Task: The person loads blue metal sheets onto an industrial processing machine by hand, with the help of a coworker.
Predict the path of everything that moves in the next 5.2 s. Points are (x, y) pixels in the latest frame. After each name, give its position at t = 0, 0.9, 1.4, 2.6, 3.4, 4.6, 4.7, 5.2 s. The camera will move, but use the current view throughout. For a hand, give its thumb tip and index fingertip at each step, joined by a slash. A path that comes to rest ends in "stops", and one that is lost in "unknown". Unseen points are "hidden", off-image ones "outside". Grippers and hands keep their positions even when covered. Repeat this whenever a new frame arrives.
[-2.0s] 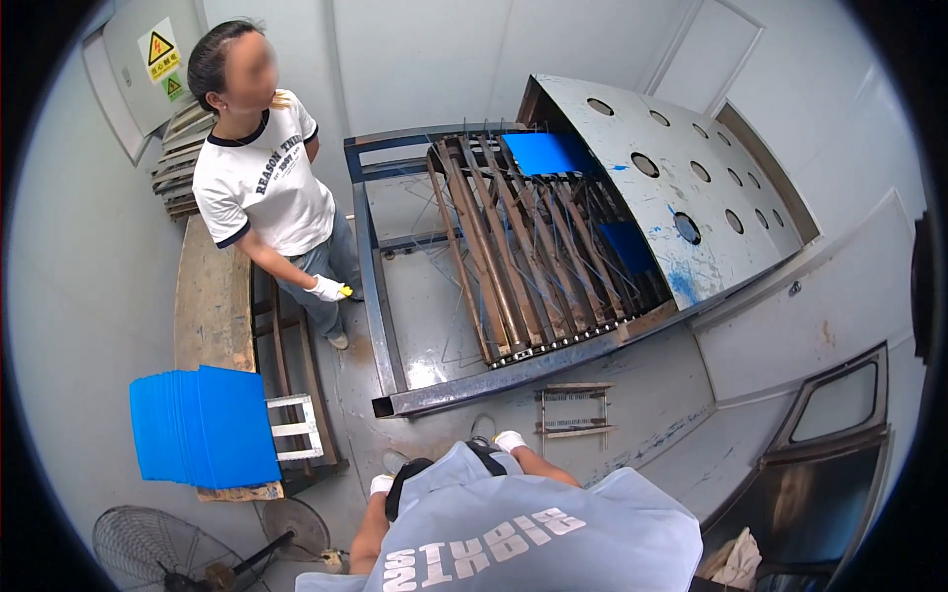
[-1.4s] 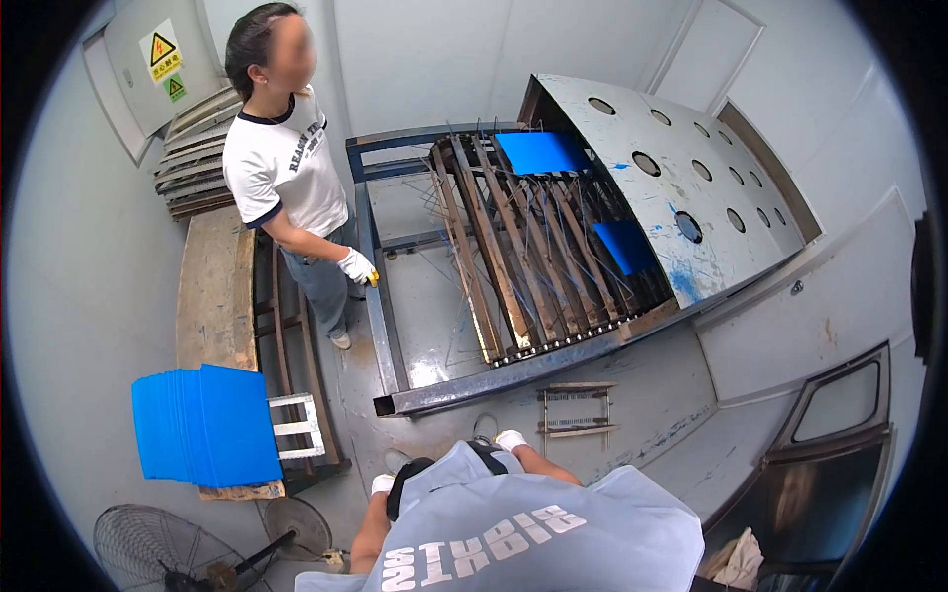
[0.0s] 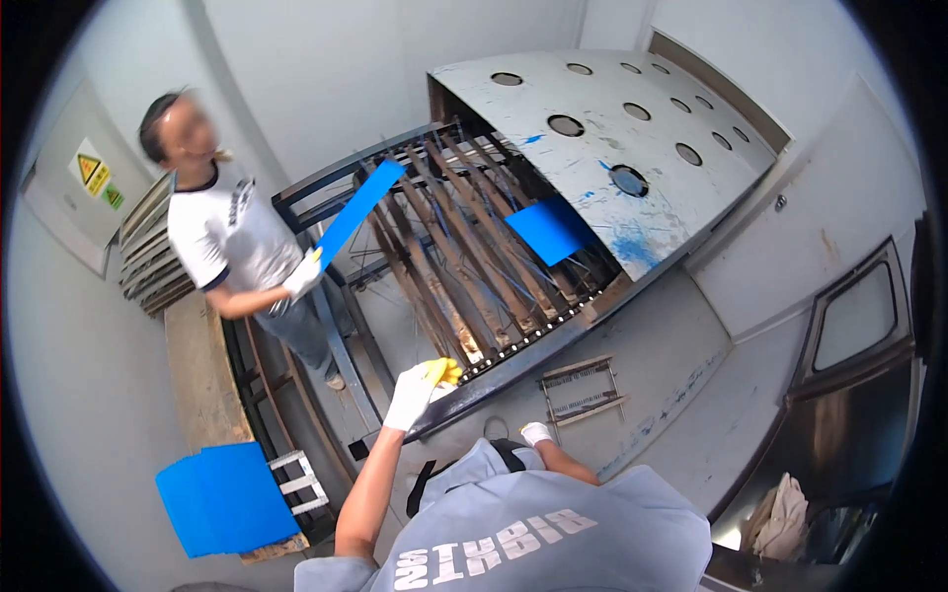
blue metal sheet: (551, 231) (539, 234) (344, 377) (268, 483) stops
left hand: (442, 366)/(450, 368) (521, 252)/(516, 256) (332, 441)/(333, 432) (368, 527)/(371, 530) (405, 494)/(406, 500) (410, 504)/(408, 507) stops
right hand: (520, 432)/(524, 433) (574, 462)/(576, 463) (528, 421)/(530, 420) (490, 437)/(486, 439) (501, 439)/(505, 439) (494, 447)/(499, 447) stops

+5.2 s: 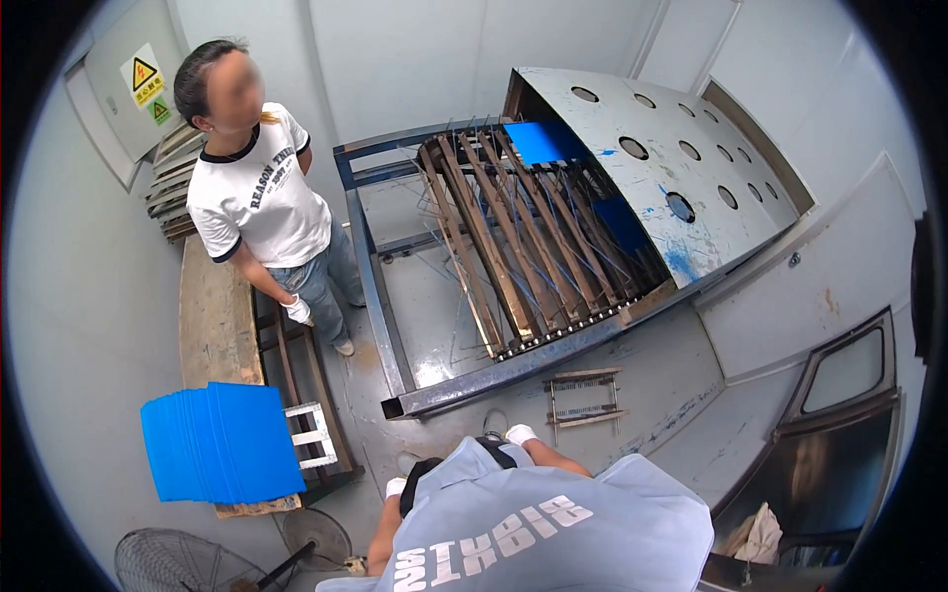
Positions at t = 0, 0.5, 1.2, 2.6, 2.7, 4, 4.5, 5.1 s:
blue metal sheet: (622, 225) (622, 225) (622, 225) (622, 225) (622, 225) (598, 224) (467, 315) (283, 421)
left hand: (412, 481)/(408, 483) (412, 485)/(409, 488) (412, 482)/(411, 485) (395, 450)/(399, 453) (388, 441)/(393, 445) (565, 241)/(563, 241) (446, 369)/(445, 359) (309, 468)/(305, 474)

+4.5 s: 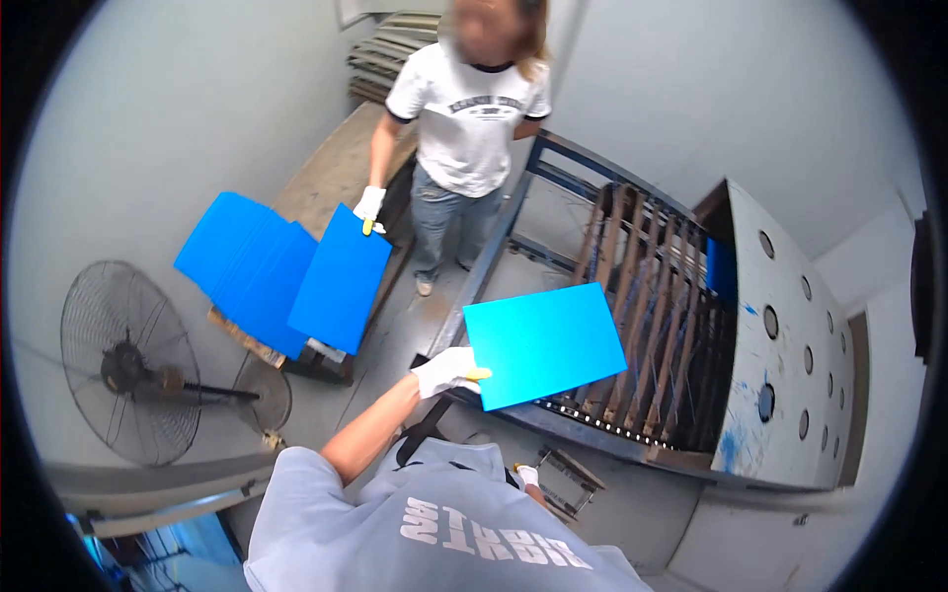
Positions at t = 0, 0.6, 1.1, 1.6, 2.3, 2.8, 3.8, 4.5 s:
blue metal sheet: (545, 345) (314, 290) (295, 288) (294, 297) (304, 295) stops
left hand: (487, 370)/(494, 362) (309, 342)/(301, 343) (294, 338)/(288, 342) (289, 357)/(289, 363) (361, 429)/(358, 427) (378, 411)/(379, 417) (379, 429)/(378, 432) (381, 425)/(376, 427)
right hand: (515, 469)/(518, 471) (494, 457)/(495, 457) (493, 462)/(492, 463) (495, 453)/(490, 452) (488, 465)/(489, 467) (481, 468)/(482, 470) (483, 466)/(481, 468) (477, 462)/(481, 462)

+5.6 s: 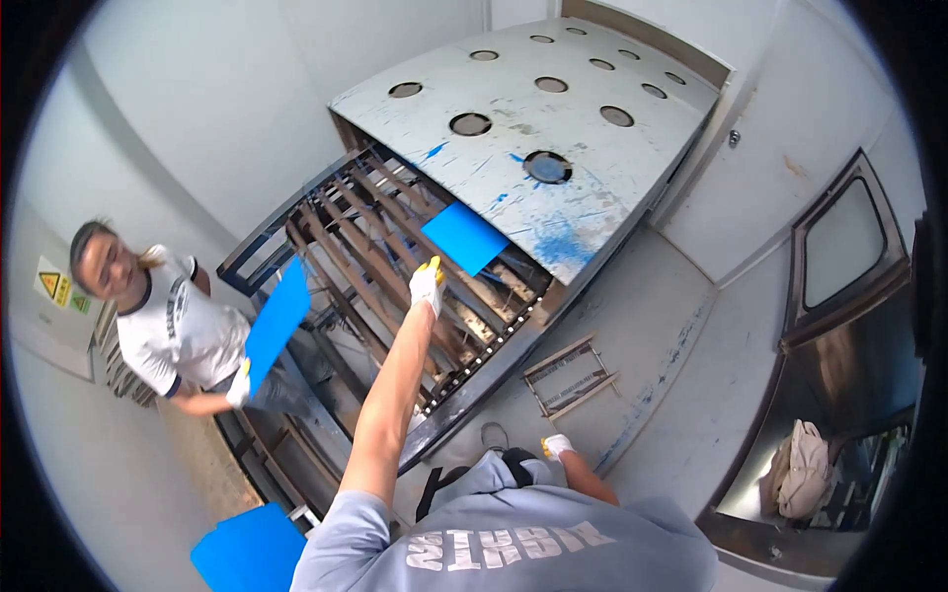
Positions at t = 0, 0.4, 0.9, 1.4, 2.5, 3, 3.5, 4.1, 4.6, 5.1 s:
blue metal sheet: (465, 238) (466, 235) (342, 351) (268, 529) (277, 545) (277, 545) (277, 545) (277, 545) (277, 545) hidden
blue metal sheet: hidden hidden hidden hidden hidden hidden hidden (514, 201) (501, 209) (489, 216)
left hand: (435, 265)/(437, 262) (467, 257)/(466, 256) (355, 397)/(357, 390) (324, 553)/(328, 560) (422, 547)/(423, 548) (400, 536)/(406, 538) (414, 529)/(416, 531) (345, 497)/(353, 496) (366, 335)/(379, 334) (509, 227)/(511, 230)
right hand: (542, 442)/(541, 447) (562, 470)/(560, 475) (526, 429)/(522, 432) (485, 436)/(485, 442) (494, 465)/(499, 465) (474, 465)/(480, 464) (496, 467)/(498, 465) (482, 460)/(488, 458) (533, 436)/(537, 435) (585, 475)/(582, 480)

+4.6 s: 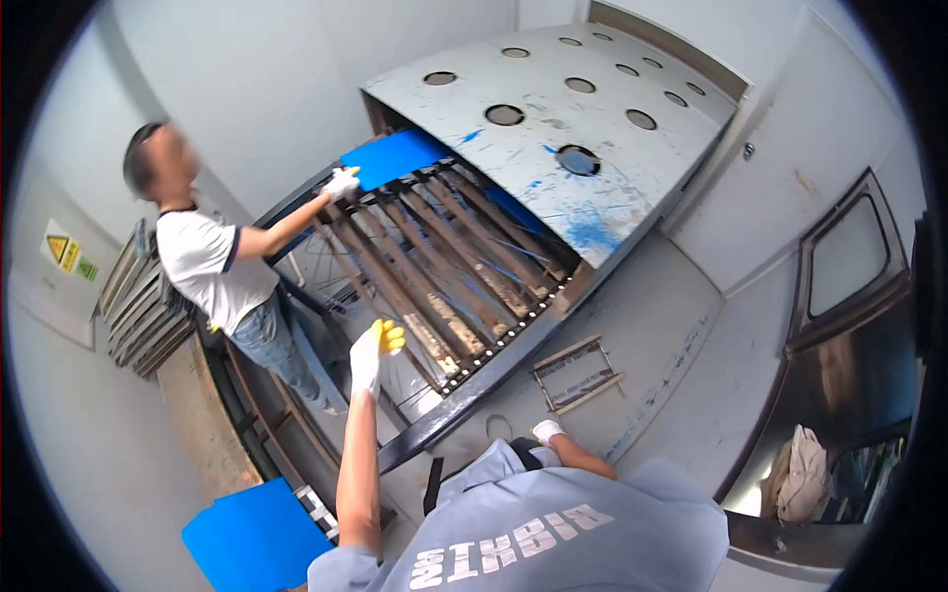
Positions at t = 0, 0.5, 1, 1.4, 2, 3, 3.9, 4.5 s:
blue metal sheet: (514, 206) (502, 212) (474, 217) (347, 339) (266, 508) (280, 507) stops
left hand: (378, 327)/(391, 327) (521, 225)/(522, 228) (457, 242)/(460, 242) (345, 405)/(345, 395) (313, 538)/(312, 538) (392, 512)/(392, 514) (409, 504)/(409, 507) (420, 502)/(421, 503)
right hand: (532, 433)/(536, 432) (581, 473)/(577, 477) (567, 452)/(570, 451) (539, 405)/(535, 408) (502, 417)/(500, 420) (487, 444)/(494, 443) (497, 438)/(502, 437) (502, 436)/(506, 437)

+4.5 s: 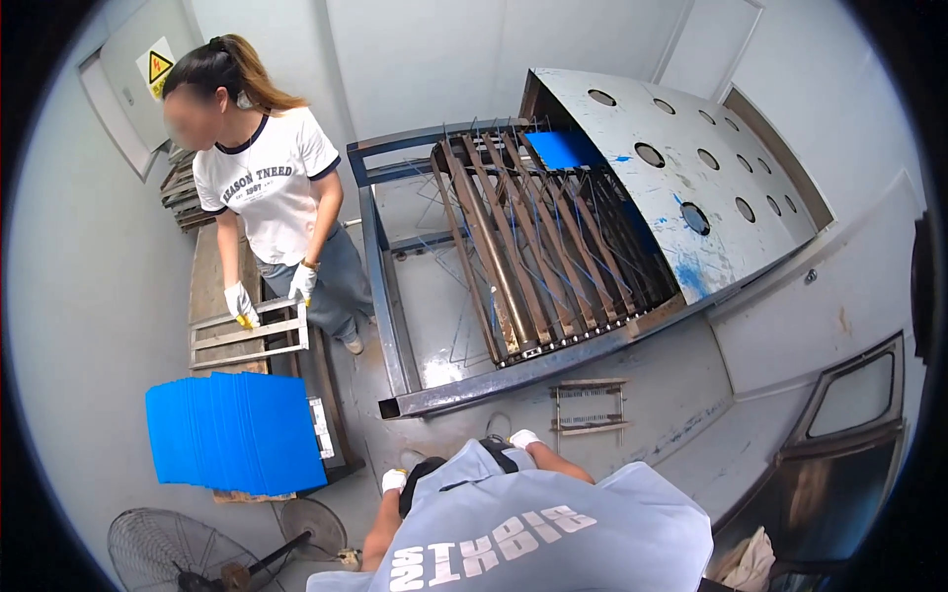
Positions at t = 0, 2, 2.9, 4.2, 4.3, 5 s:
blue metal sheet: hidden (594, 242) (295, 428) (296, 441) stops
left hand: (404, 474)/(404, 476) (570, 260)/(566, 260) (322, 475)/(325, 484) (417, 473)/(418, 477) (425, 472)/(424, 476) (428, 476)/(429, 479)
right hand: (508, 441)/(511, 443) (569, 455)/(567, 457) (521, 415)/(517, 417) (535, 442)/(535, 444) (537, 441)/(537, 444) (525, 438)/(528, 441)

